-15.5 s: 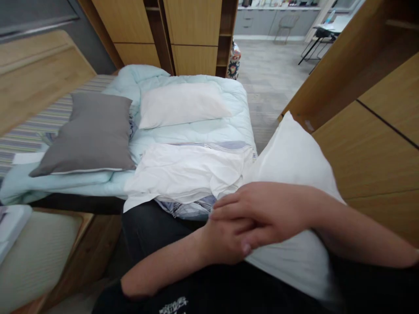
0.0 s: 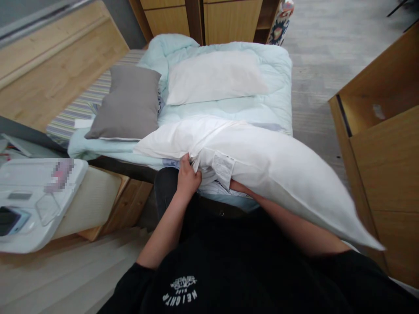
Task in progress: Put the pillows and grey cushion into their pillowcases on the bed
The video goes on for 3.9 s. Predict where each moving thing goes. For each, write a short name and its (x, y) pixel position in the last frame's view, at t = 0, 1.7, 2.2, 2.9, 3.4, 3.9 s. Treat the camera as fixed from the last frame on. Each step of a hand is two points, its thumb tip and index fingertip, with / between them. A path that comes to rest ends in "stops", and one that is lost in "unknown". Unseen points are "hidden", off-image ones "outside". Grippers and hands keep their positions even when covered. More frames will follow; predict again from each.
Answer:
white pillow insert: hidden (243, 172) (233, 156) (237, 159) (252, 167) (245, 170)
white pillowcase: (180, 140) (184, 142) (180, 144) (174, 146) (187, 145) (179, 146)
left hand: (194, 171)/(189, 156) (214, 190)/(209, 192) unknown

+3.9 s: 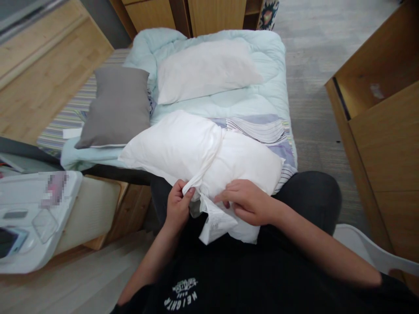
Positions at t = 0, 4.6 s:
white pillow insert: (244, 167) (246, 179)
white pillowcase: (172, 148) (188, 146)
left hand: (194, 188)/(187, 196) (232, 167)/(234, 167)
right hand: (229, 210)/(213, 204) (261, 165)/(254, 165)

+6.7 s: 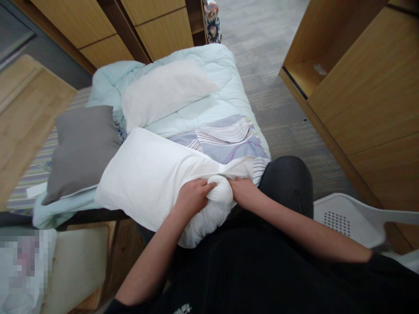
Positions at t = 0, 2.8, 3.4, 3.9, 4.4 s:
white pillow insert: (219, 192) (199, 161) (197, 165) (197, 165) (191, 163)
white pillowcase: (160, 179) (161, 168) (166, 168) (167, 164) (167, 164)
left hand: (204, 193)/(216, 185) (221, 186)/(221, 183) (205, 203)/(210, 198) (205, 208)/(210, 200) (208, 190)/(209, 187)
right hand: (229, 189)/(228, 190) (226, 199)/(222, 198) (203, 216)/(200, 214) (198, 214)/(197, 216) (222, 194)/(211, 187)

